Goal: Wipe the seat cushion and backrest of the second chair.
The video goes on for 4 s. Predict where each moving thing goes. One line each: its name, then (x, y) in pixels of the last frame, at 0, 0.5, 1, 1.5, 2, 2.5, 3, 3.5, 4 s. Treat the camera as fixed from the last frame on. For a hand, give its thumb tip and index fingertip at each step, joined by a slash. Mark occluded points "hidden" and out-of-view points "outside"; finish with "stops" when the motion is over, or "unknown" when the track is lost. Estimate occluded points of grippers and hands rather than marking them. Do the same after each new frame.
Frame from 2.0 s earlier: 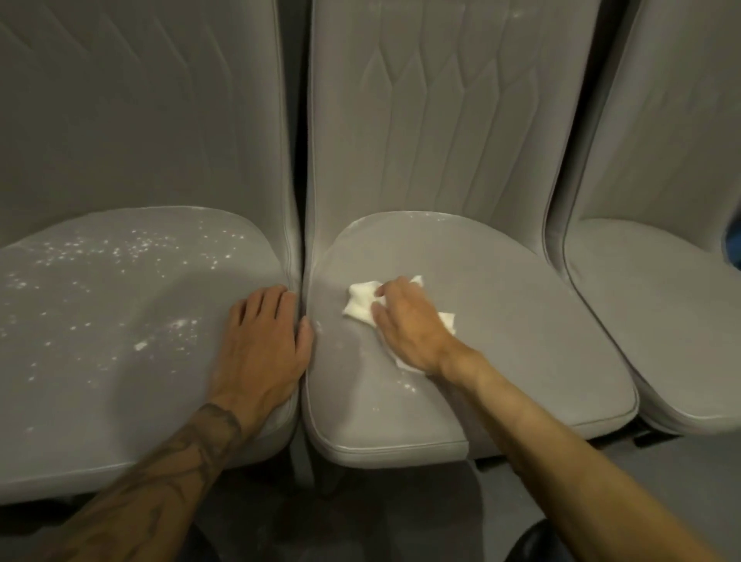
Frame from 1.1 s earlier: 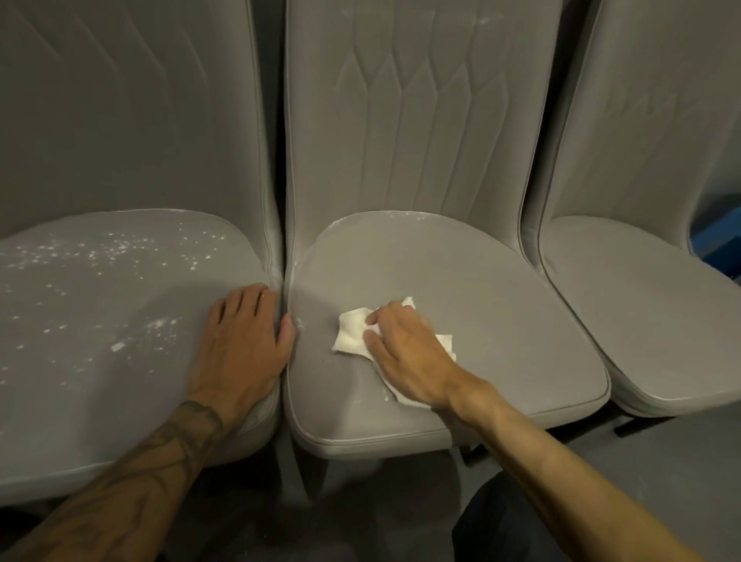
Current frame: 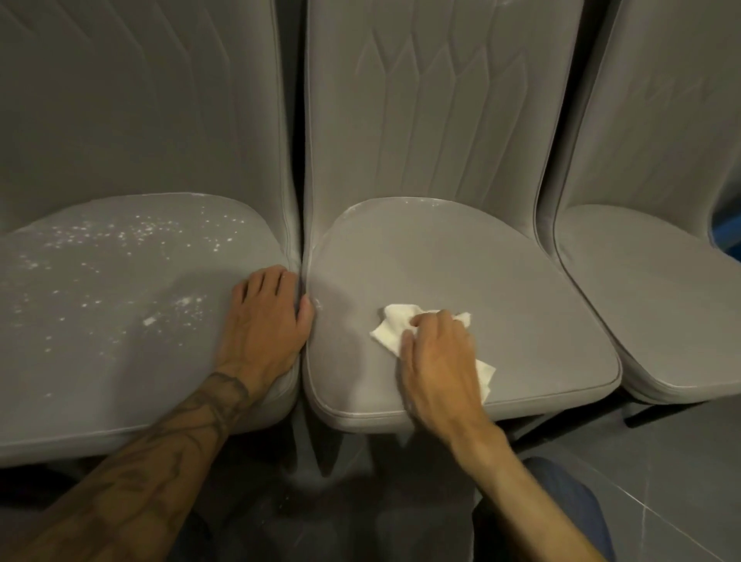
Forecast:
white wiping cloth: (431, 345) (374, 278) (347, 314) (356, 371) (371, 365) (361, 383) (353, 392) (383, 395) (396, 392)
left hand: (302, 301)/(288, 294) (285, 301)/(284, 293) (287, 308)/(284, 289) (283, 308)/(284, 288) (287, 303)/(284, 297) stops
right hand: (415, 330)/(416, 331) (355, 266)/(362, 261) (320, 312)/(321, 306) (326, 365)/(326, 359) (347, 352)/(351, 346) (335, 377)/(341, 376) (315, 390)/(327, 387) (357, 403)/(365, 390) (365, 388)/(375, 383)

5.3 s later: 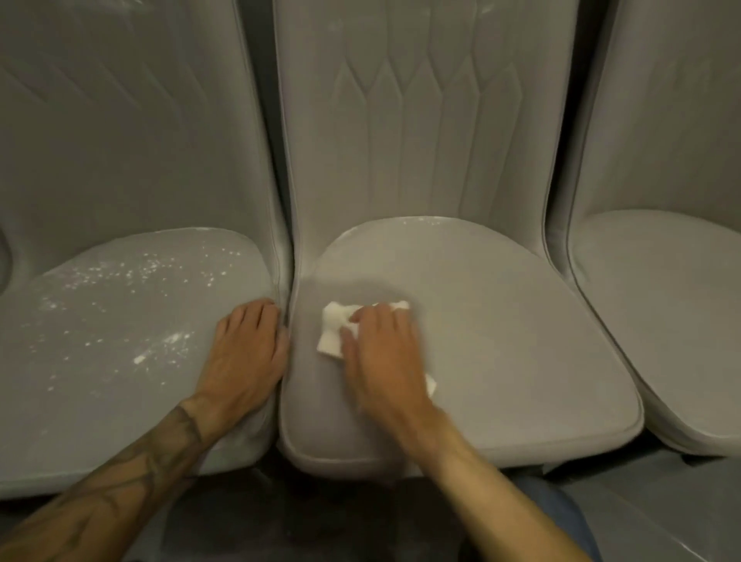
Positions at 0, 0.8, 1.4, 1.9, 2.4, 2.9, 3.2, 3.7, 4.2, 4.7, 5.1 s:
white wiping cloth: (370, 341) (466, 231) (443, 228) (455, 227) (416, 227) (369, 237) (373, 235) (367, 240) (364, 242) (354, 258) (342, 271)
left hand: (280, 332)/(274, 330) (305, 288)/(302, 279) (302, 290)/(301, 280) (302, 290)/(302, 278) (301, 289)/(301, 280) (301, 292)/(302, 281) (300, 292)/(301, 280) (299, 293)/(302, 279) (300, 293)/(303, 279) (297, 291)/(295, 276) (261, 307)/(256, 298)
right hand: (353, 331)/(361, 325) (459, 223)/(463, 220) (434, 221)/(437, 222) (447, 220)/(449, 217) (404, 222)/(404, 215) (358, 233)/(354, 230) (362, 236)/(357, 230) (359, 240)/(352, 237) (347, 240)/(344, 236) (341, 255)/(334, 251) (330, 268)/(322, 262)

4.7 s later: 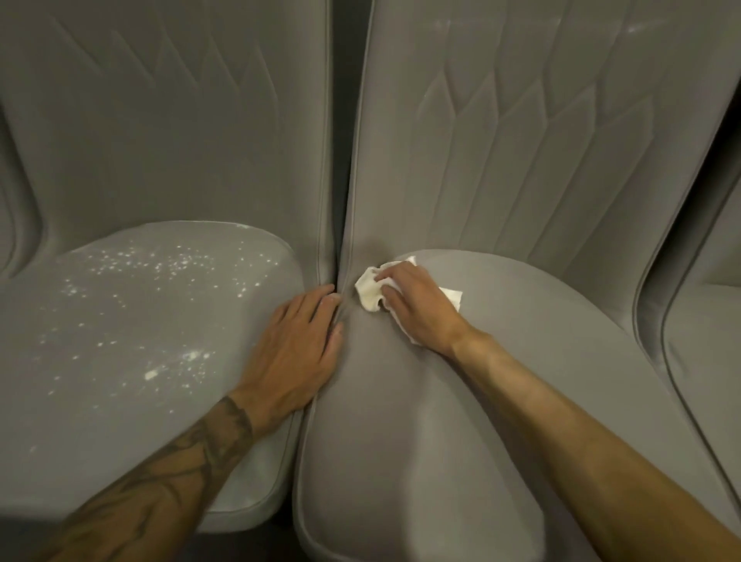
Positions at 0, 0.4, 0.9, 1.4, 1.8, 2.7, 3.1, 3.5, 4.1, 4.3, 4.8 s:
white wiping cloth: (404, 294) (390, 310) (368, 316) (344, 346) (347, 342) (370, 315) (452, 178) (564, 82) outside outside outside
left hand: (335, 325)/(334, 305) (292, 337)/(288, 322) (286, 340)/(287, 325) (285, 342)/(288, 329) (292, 341)/(293, 325) (322, 302)/(318, 299) (378, 176)/(352, 120) (415, 32)/outside (409, 37)/outside (412, 36)/outside (410, 37)/outside
right hand: (390, 288)/(382, 281) (377, 304)/(368, 295) (354, 309)/(348, 308) (327, 341)/(319, 335) (330, 338)/(323, 331) (349, 303)/(344, 297) (444, 168)/(440, 165) (542, 86)/(549, 60) outside outside outside

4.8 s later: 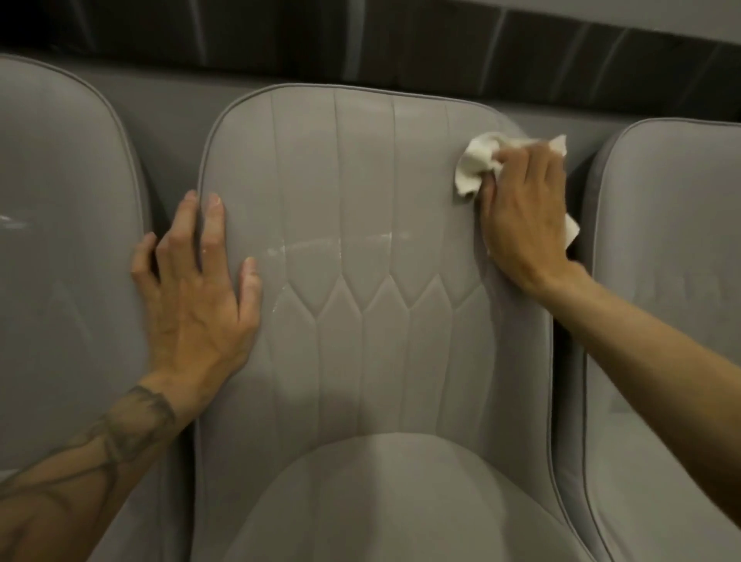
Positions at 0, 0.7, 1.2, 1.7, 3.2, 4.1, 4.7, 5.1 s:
white wiping cloth: (513, 185) (503, 260) (498, 289) (503, 297) (464, 297) (446, 165) (415, 222) (433, 209)
right hand: (496, 168)/(505, 166) (479, 253)/(485, 240) (474, 286)/(478, 271) (476, 299)/(480, 285) (441, 304)/(437, 284) (417, 156)/(430, 149) (391, 222)/(401, 207) (409, 204)/(421, 192)

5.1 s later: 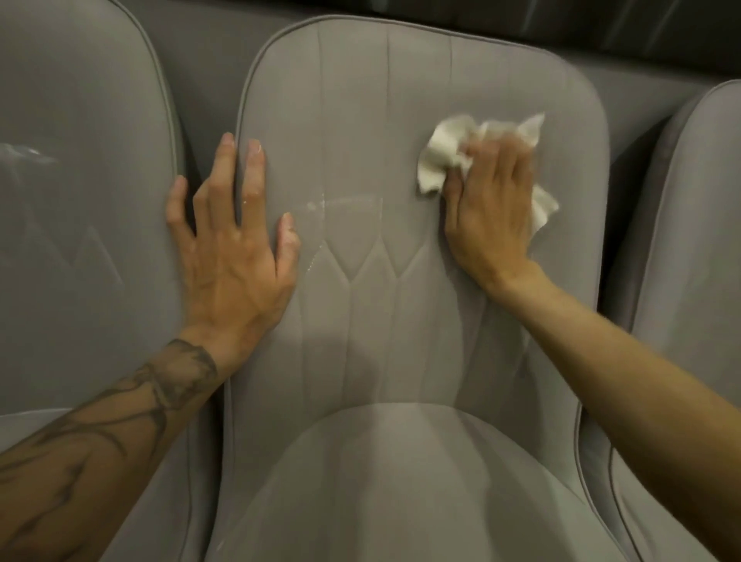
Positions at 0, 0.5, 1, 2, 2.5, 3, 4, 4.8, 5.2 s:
white wiping cloth: (484, 170) (457, 245) (443, 305) (439, 332) (427, 351) (422, 245) (374, 154) (374, 149) (371, 175)
right hand: (458, 163)/(471, 151) (427, 250)/(435, 232) (411, 309)/(415, 292) (410, 338)/(411, 322) (404, 356)/(398, 340) (392, 247)/(399, 234) (343, 146)/(356, 138) (350, 138)/(362, 130) (346, 164)/(356, 154)

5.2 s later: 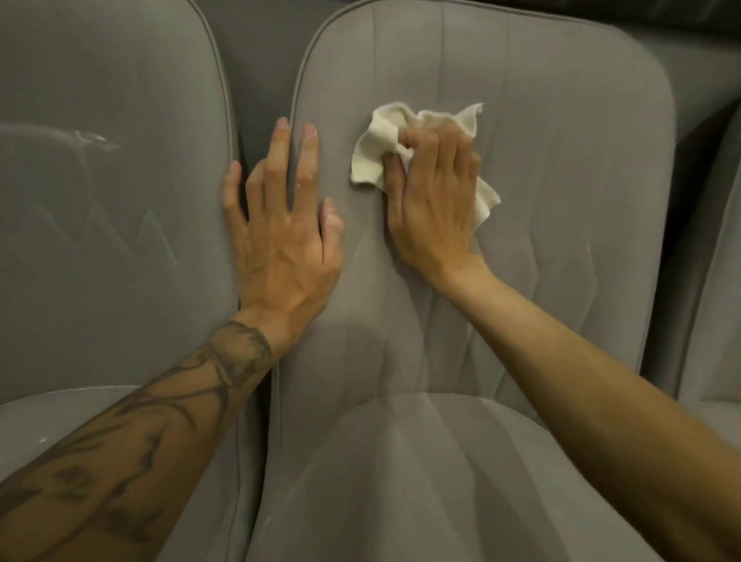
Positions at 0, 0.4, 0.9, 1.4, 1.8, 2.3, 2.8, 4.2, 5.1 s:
white wiping cloth: (421, 161) (422, 243) (409, 303) (399, 161) (368, 104) (324, 174) (315, 175) (325, 476) outside
left hand: (322, 203)/(297, 132) (321, 202)/(295, 130) (321, 201)/(296, 130) (311, 201)/(298, 131) (242, 239)/(205, 169) (238, 242)/(204, 171) (236, 239)/(207, 172) (181, 454)/(188, 398) outside/(182, 535)
right hand: (397, 149)/(406, 139) (390, 248)/(394, 230) (378, 304)/(386, 288) (385, 134)/(396, 128) (335, 78)/(353, 83) (289, 171)/(304, 161) (270, 172)/(290, 161) (291, 467)/(299, 460) outside/(252, 550)

